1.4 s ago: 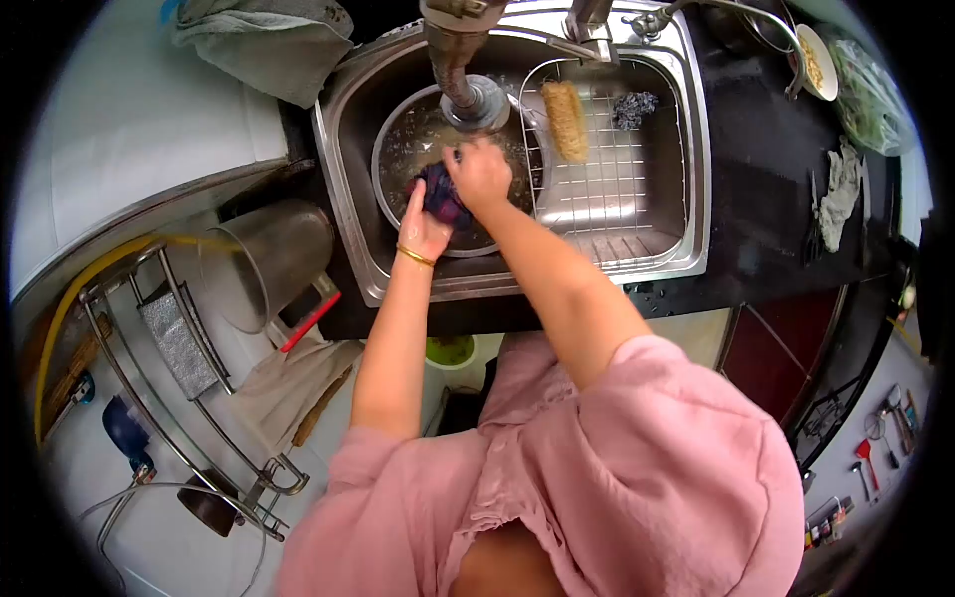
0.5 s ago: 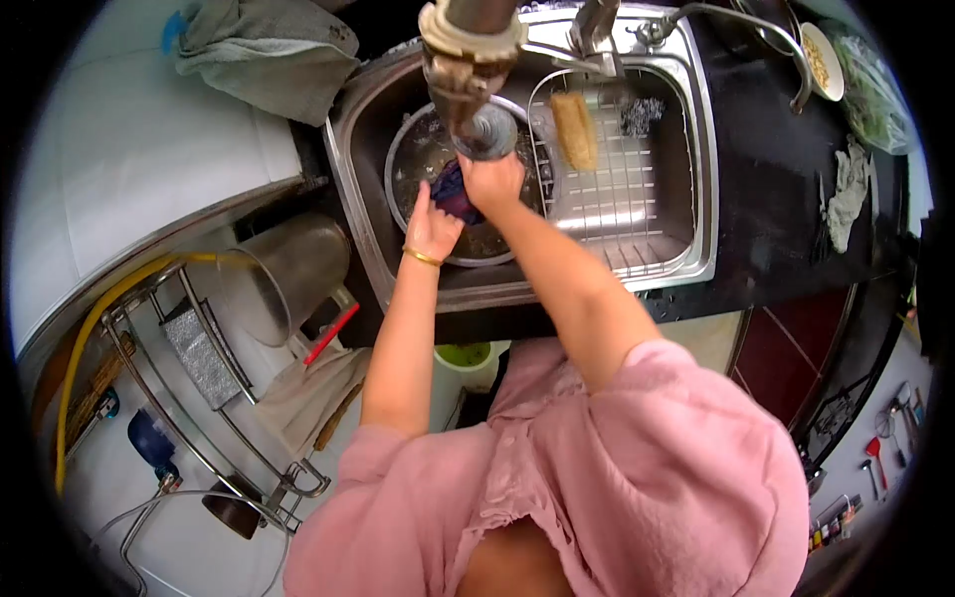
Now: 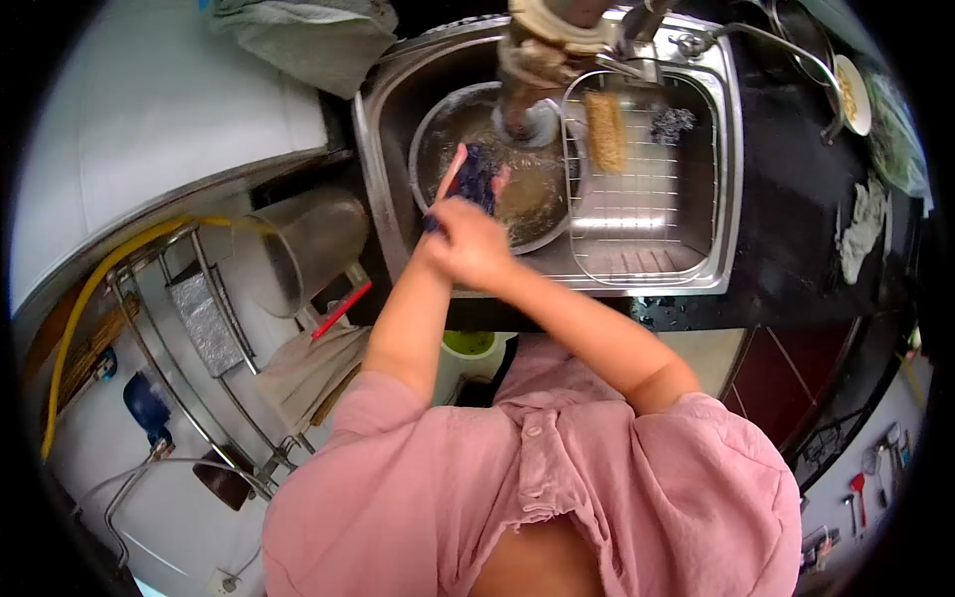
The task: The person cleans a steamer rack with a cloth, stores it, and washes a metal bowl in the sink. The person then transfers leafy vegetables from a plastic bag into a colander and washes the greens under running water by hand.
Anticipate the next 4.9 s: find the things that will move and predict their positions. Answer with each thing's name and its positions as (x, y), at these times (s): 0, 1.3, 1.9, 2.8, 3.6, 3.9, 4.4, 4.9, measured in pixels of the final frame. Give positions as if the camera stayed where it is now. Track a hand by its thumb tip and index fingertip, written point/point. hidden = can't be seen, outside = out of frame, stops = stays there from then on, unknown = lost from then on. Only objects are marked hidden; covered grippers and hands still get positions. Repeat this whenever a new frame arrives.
dark blue patterned cloth: (472, 182) (487, 204) (464, 198) (487, 216) (497, 230) (506, 230) (555, 252) (572, 247)
left hand: (458, 149)/(486, 157) (463, 172)/(490, 171) (431, 188)/(457, 189) (465, 179)/(482, 165) (487, 192)/(502, 179) (472, 199)/(475, 171) (588, 280)/(599, 280) (624, 315)/(631, 310)
right hand: (437, 231)/(441, 214) (486, 161)/(495, 168) (451, 233)/(448, 217) (481, 206)/(487, 186) (497, 219)/(489, 172) (509, 258)/(521, 234) (523, 245)/(498, 230) (532, 240)/(509, 245)

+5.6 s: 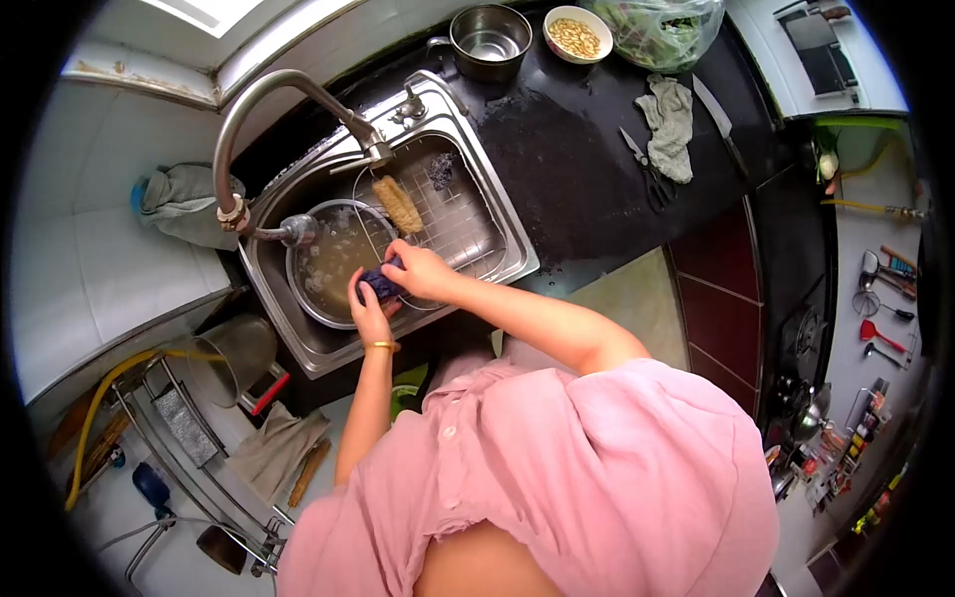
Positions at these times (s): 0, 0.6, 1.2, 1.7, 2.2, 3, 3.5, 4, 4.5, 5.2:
dark blue patterned cloth: (382, 281) (447, 239) (577, 224) (613, 224) (536, 128) (638, 220) (620, 225) (489, 221) (354, 251) (331, 227)
left hand: (366, 280)/(366, 269) (412, 219)/(408, 227) (555, 236)/(565, 237) (567, 245)/(567, 221) (486, 282)/(486, 268) (491, 283)/(493, 274) (482, 299)/(483, 291) (375, 334)/(376, 325) (326, 330)/(311, 324) (347, 315)/(332, 318)
right hand: (385, 271)/(392, 261) (460, 249)/(463, 211) (607, 159)/(601, 158) (601, 212)/(635, 200) (516, 96)/(548, 75) (614, 239)/(621, 208) (594, 236)/(597, 207) (498, 203)/(493, 185) (363, 269)/(361, 261) (320, 275)/(314, 272)

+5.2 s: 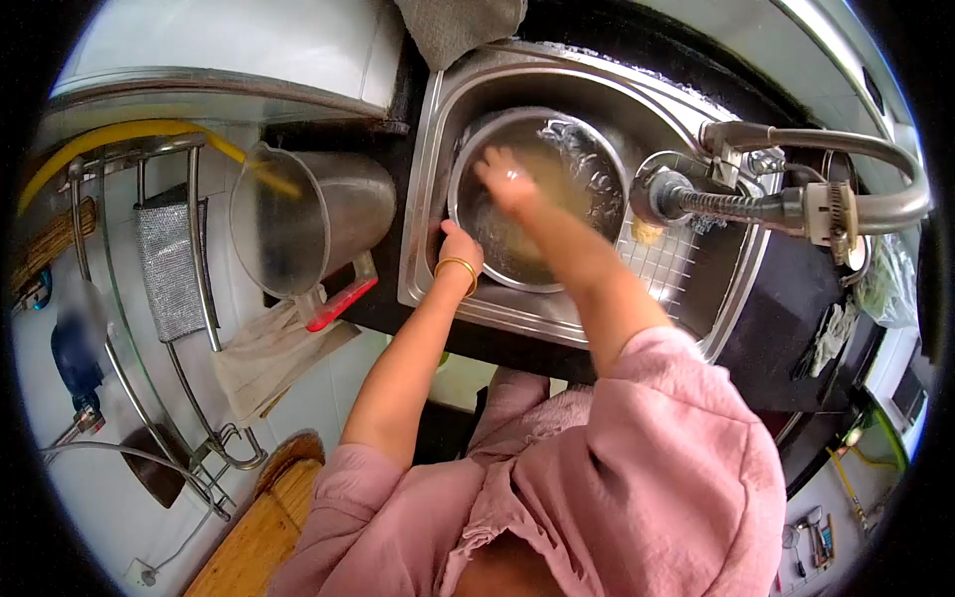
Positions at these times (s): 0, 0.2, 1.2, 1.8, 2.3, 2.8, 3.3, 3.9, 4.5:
dark blue patterned cloth: (551, 149) (548, 136) (555, 153) (480, 216) (600, 229) (588, 253) (728, 313) (707, 315) (704, 314)
large stainless steel bowl: (539, 199) (537, 202) (540, 198) (540, 199) (538, 199) (533, 197) (557, 213) (554, 233) (617, 317)
left hand: (471, 241)/(450, 229) (471, 244)/(450, 231) (475, 234)/(461, 228) (481, 243)/(454, 230) (480, 236)/(458, 229) (478, 238)/(459, 227) (478, 214)/(470, 209) (480, 232)/(472, 228) (417, 351)/(405, 365)
right hand: (491, 184)/(484, 173) (545, 179)/(540, 165) (565, 159)/(574, 145) (496, 205)/(494, 193) (573, 252)/(580, 239) (588, 286)/(591, 257) (731, 320)/(740, 296) (703, 335)/(709, 312) (699, 335)/(704, 311)

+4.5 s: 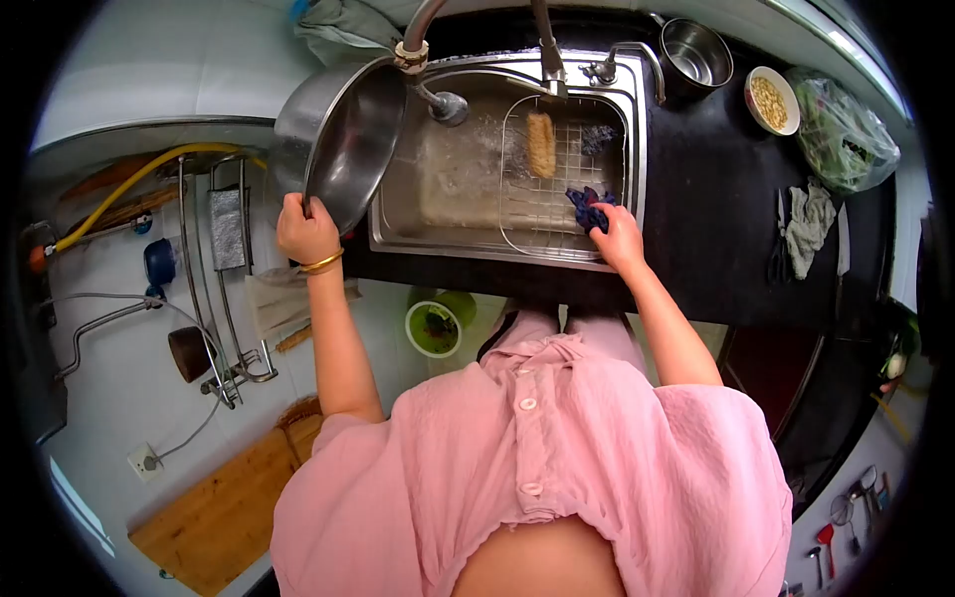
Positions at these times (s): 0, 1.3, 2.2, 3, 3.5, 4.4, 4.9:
dark blue patterned cloth: (591, 207) (571, 207) stops
large stainless steel bowl: (343, 145) (431, 167) (478, 194) (504, 195) (439, 172) (442, 144) (442, 161)
left hand: (310, 197)/(304, 200) (369, 193)/(363, 181) (410, 193)/(417, 175) (479, 125)/(475, 113) (414, 249)/(403, 221) (429, 137)/(444, 146) (403, 150)/(420, 158)
right hand: (597, 229)/(596, 207) (571, 145)/(574, 134) (550, 177)/(561, 173) (543, 258)/(544, 250) (499, 187)/(501, 187) (428, 156)/(432, 137) (452, 110)/(451, 104)

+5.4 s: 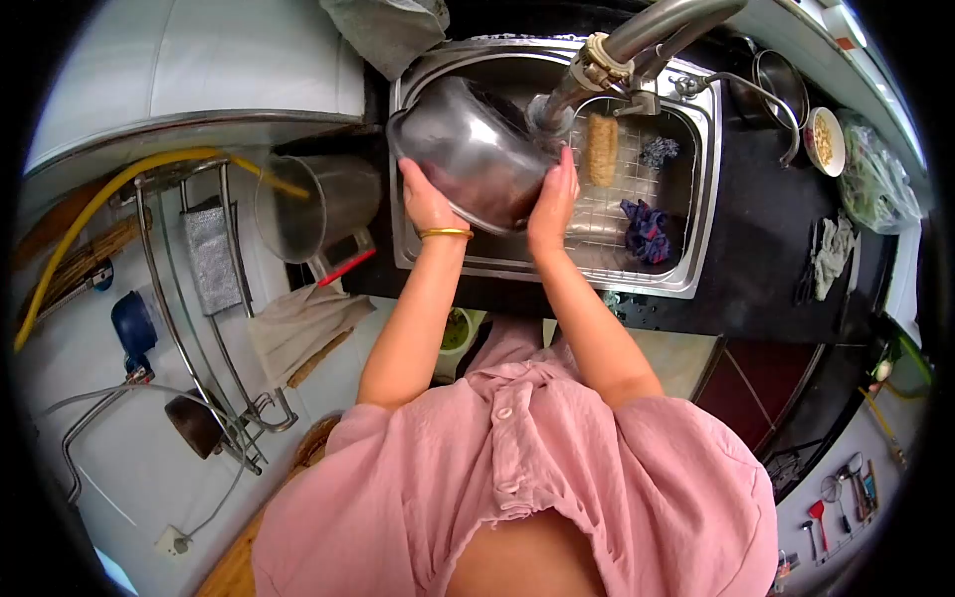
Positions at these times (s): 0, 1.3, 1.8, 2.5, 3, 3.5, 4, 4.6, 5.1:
large stainless steel bowl: (475, 154) (491, 155) (485, 153) (442, 189) (469, 272) (468, 210) (470, 170) (490, 157) (503, 156)
left hand: (403, 160)/(427, 146) (443, 167)/(449, 178) (428, 139)/(452, 140) (339, 200)/(372, 180) (457, 356)/(435, 314) (489, 290)/(490, 286) (483, 250)/(487, 247) (488, 231)/(493, 227) (498, 235)/(500, 219)
right hand: (549, 169)/(564, 150) (527, 105)/(515, 86) (490, 244)/(476, 213) (609, 142)/(606, 142) (616, 207)/(610, 196) (645, 241)/(639, 228) (610, 262)/(603, 248) (604, 279)/(599, 264) (734, 292)/(746, 279)

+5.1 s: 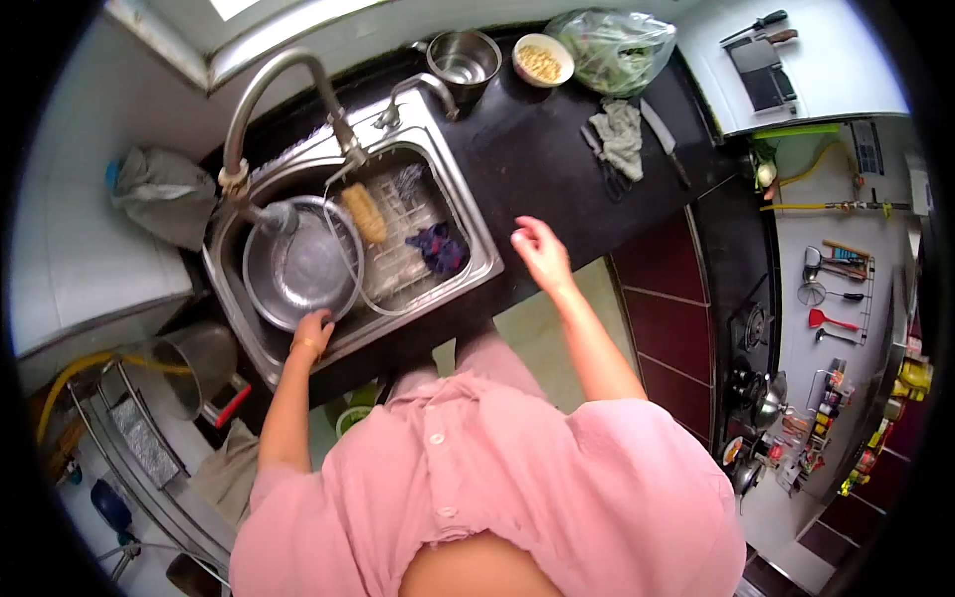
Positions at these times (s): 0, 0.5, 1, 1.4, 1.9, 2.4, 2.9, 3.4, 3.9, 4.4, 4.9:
large stainless steel bowl: (301, 263) (279, 330) stops
clear plastic bag: (615, 51) (610, 48) (693, 65) (542, 219) (282, 364) (255, 302) (230, 288) (212, 295) (224, 297) (216, 273) (214, 221)
leafy green vegetables: (612, 55) (612, 55) (695, 76) (516, 231) (269, 372) (260, 308) (271, 302) (284, 348) stops
left hand: (330, 325)/(326, 312) (379, 344)/(379, 335) (442, 304)/(435, 291) (419, 275)/(437, 255) (235, 403)/(233, 382) (168, 364)/(168, 355) (133, 330)/(132, 321) (123, 321)/(121, 307) (128, 336)/(126, 324) (219, 304)/(204, 300) (178, 310)/(186, 300)
right hand: (517, 236)/(526, 218) (645, 25)/(670, 30) (734, 10)/(719, 2) (685, 168)/(658, 172) (293, 330)/(286, 329) (307, 265)/(312, 245) (344, 292)/(338, 281) (233, 326)/(209, 288) (176, 278)/(174, 259) (154, 231)/(148, 224) (179, 152)/(172, 147)

